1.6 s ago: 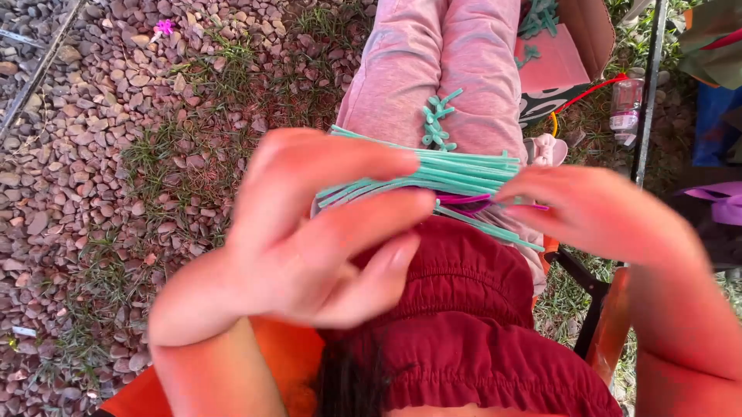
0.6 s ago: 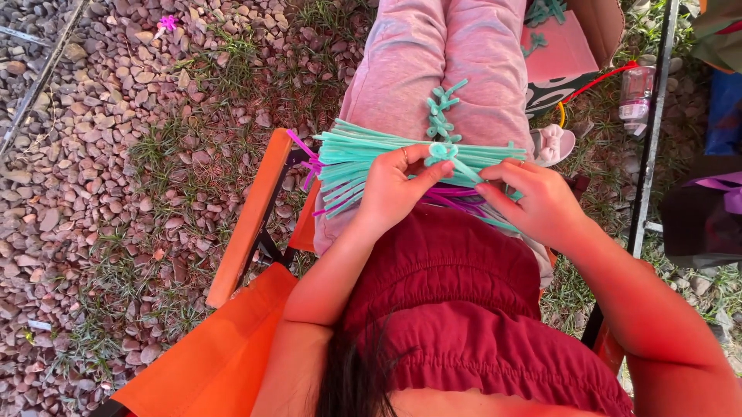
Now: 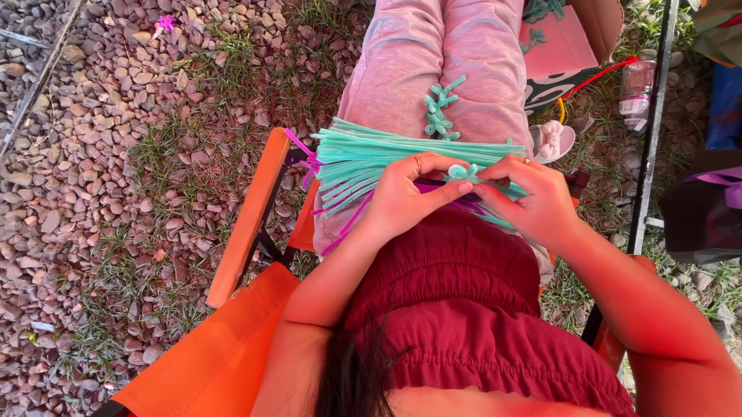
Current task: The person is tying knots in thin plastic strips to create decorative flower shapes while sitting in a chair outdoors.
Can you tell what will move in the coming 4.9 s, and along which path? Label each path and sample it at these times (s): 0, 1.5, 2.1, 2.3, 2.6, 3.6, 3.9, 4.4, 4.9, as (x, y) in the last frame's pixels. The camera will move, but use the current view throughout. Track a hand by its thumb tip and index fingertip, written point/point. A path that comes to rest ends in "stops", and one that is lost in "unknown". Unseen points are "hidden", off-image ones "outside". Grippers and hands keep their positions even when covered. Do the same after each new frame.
teal pipe cleaner flower: (466, 175) (474, 174) (471, 181) (469, 190) (476, 199) (476, 180) (466, 172) (473, 182) (467, 174)
left hand: (468, 185)/(465, 167) (469, 176)/(465, 175) (467, 179)/(463, 179) (471, 187)/(468, 185) (472, 193)/(474, 191) (473, 186)/(473, 182) (466, 176)/(464, 176) (475, 189)/(473, 187) (467, 176)/(463, 177)
right hand: (478, 185)/(481, 179) (493, 171)/(500, 166) (486, 180)/(488, 173) (484, 188)/(484, 187) (492, 185)/(487, 196) (482, 185)/(485, 185) (489, 174)/(488, 150) (488, 176)/(490, 178) (491, 167)/(487, 158)

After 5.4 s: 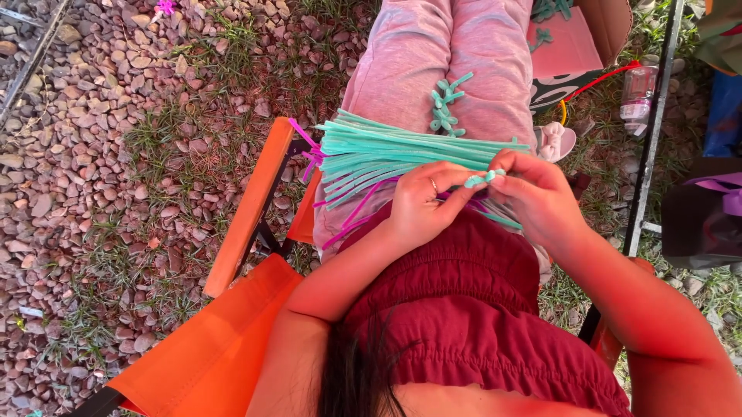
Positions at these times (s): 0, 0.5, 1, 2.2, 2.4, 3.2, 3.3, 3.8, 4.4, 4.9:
teal pipe cleaner flower: (485, 178) (475, 158) (475, 152) (481, 169) (481, 174) (483, 190) (483, 190) (482, 175) (482, 177) (479, 167)
left hand: (483, 181)/(483, 179) (468, 163)/(466, 161) (461, 159)/(466, 158) (479, 179)/(477, 168) (474, 180)/(476, 171) (482, 197)/(481, 194) (483, 196)/(482, 193) (477, 179)/(474, 171) (483, 185)/(482, 180) (481, 178)/(482, 177)
right hand: (487, 181)/(493, 180) (479, 175)/(475, 173) (480, 176)/(474, 174) (505, 157)/(509, 165) (497, 164)/(503, 162) (498, 170)/(526, 134) (492, 172)/(495, 159) (504, 153)/(500, 160) (501, 156)/(502, 165) (499, 148)/(505, 152)

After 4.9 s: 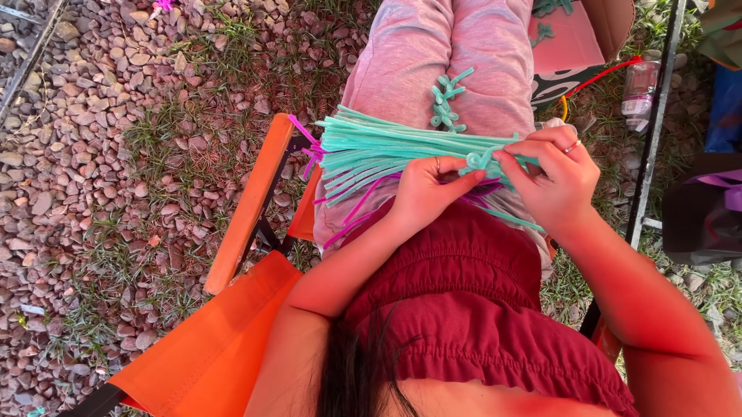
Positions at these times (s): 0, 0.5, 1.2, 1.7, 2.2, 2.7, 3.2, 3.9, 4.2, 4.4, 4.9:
teal pipe cleaner flower: (480, 163) (460, 148) (451, 139) (479, 177) (480, 183) (476, 176) (482, 178) (482, 172) (475, 175) (472, 162) (475, 169)
left hand: (482, 175)/(483, 174) (463, 157)/(461, 154) (456, 152)/(454, 142) (477, 180)/(478, 179) (481, 194)/(487, 189) (472, 189)/(480, 188) (481, 183)/(480, 191) (478, 179)/(478, 173) (471, 181)/(476, 168) (466, 169)/(467, 167) (475, 173)/(478, 179)
right hand: (500, 144)/(506, 149) (480, 162)/(473, 150) (524, 164)/(470, 135) (500, 167)/(498, 167) (505, 172)/(494, 176) (493, 179)/(490, 181) (501, 180)/(497, 179) (489, 176)/(491, 173) (487, 177)/(490, 180) (491, 174)/(491, 178) (494, 172)/(491, 176)

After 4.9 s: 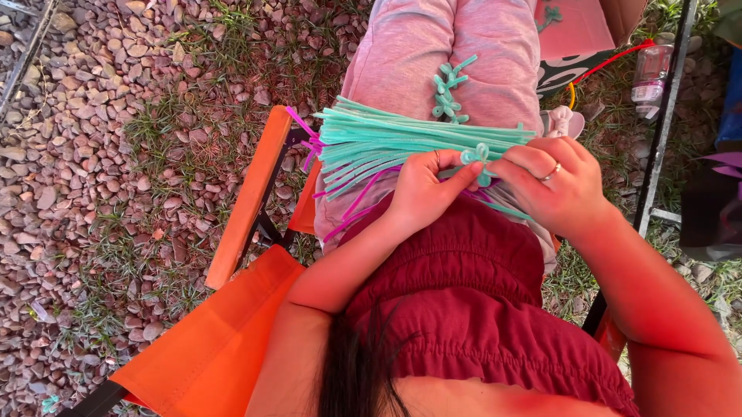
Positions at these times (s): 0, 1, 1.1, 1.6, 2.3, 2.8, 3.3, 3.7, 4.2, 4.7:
teal pipe cleaner flower: (478, 161) (482, 158) (482, 158) (486, 166) (481, 167) (476, 168) (479, 168) (480, 176) (463, 194) (464, 193)
left hand: (478, 165)/(481, 172) (485, 166)/(483, 147) (486, 167)/(483, 145) (484, 173)/(481, 160) (479, 173)/(477, 164) (478, 174)/(480, 162) (478, 173)/(484, 163) (477, 179)/(489, 168) (461, 200)/(475, 185) (461, 200)/(475, 186)
right hand: (497, 164)/(495, 168) (499, 153)/(502, 150) (498, 153)/(500, 150) (495, 159)/(496, 160) (495, 174)/(494, 172) (486, 161)/(487, 158) (496, 157)/(501, 146) (495, 165)/(505, 155) (484, 197)/(483, 201) (490, 205)/(484, 202)

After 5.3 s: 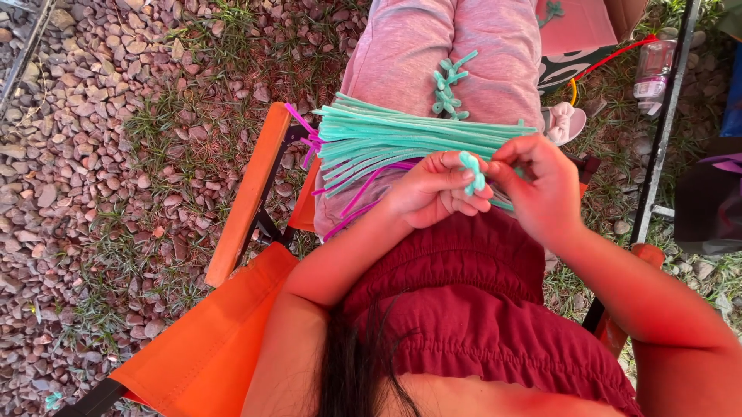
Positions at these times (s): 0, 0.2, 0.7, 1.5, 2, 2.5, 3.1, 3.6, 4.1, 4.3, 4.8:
teal pipe cleaner flower: (473, 173) (465, 163) (477, 184) (479, 177) (486, 162) (461, 119) (446, 99) (441, 107) stops
teal pipe cleaner: hidden hidden hidden hidden hidden hidden hidden (495, 140) (492, 155) stops
left hand: (472, 183)/(489, 172) (462, 171)/(477, 160) (477, 181)/(492, 168) (480, 184)/(490, 172) (463, 166)/(481, 145) (448, 130)/(455, 119) (444, 100)/(452, 58) (483, 151)/(485, 125) (471, 163)/(474, 155) (487, 169)/(489, 150) (480, 161)/(491, 147)
right hand: (486, 165)/(489, 168) (483, 163)/(485, 159) (490, 170)/(492, 180) (487, 171)/(476, 174) (500, 154)/(505, 154) (520, 126)/(515, 119) (498, 160)/(499, 155) (515, 134)/(513, 134) (517, 144)/(503, 153) (513, 154)/(501, 151) (510, 171)/(511, 170)

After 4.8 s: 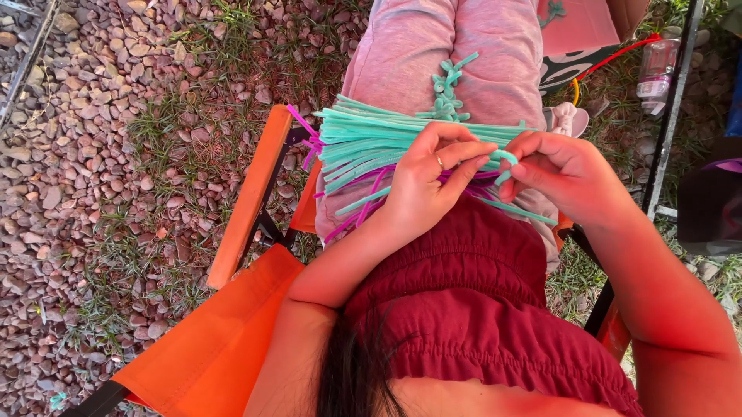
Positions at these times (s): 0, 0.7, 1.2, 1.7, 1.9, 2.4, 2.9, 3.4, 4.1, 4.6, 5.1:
teal pipe cleaner: (493, 160) (493, 168) (492, 178) (488, 215) (486, 218) (476, 177) (495, 173) (487, 255) (519, 163) (536, 179) (500, 228)
left hand: (483, 161)/(493, 147) (498, 178)/(501, 163) (504, 183)/(502, 162) (499, 195)/(502, 190) (499, 206)/(504, 203) (483, 170)/(480, 174) (491, 181)/(486, 179) (495, 239)/(506, 240) (545, 170)/(549, 153) (527, 192)/(538, 182) (510, 199)/(514, 195)
right hand: (512, 171)/(514, 170) (530, 175)/(525, 164) (522, 180)/(522, 170) (522, 193)/(519, 191) (515, 194)/(514, 196) (507, 165)/(504, 178) (508, 167)/(513, 177) (518, 231)/(521, 231) (532, 181)/(525, 164) (550, 176)/(549, 181) (533, 194)/(539, 193)

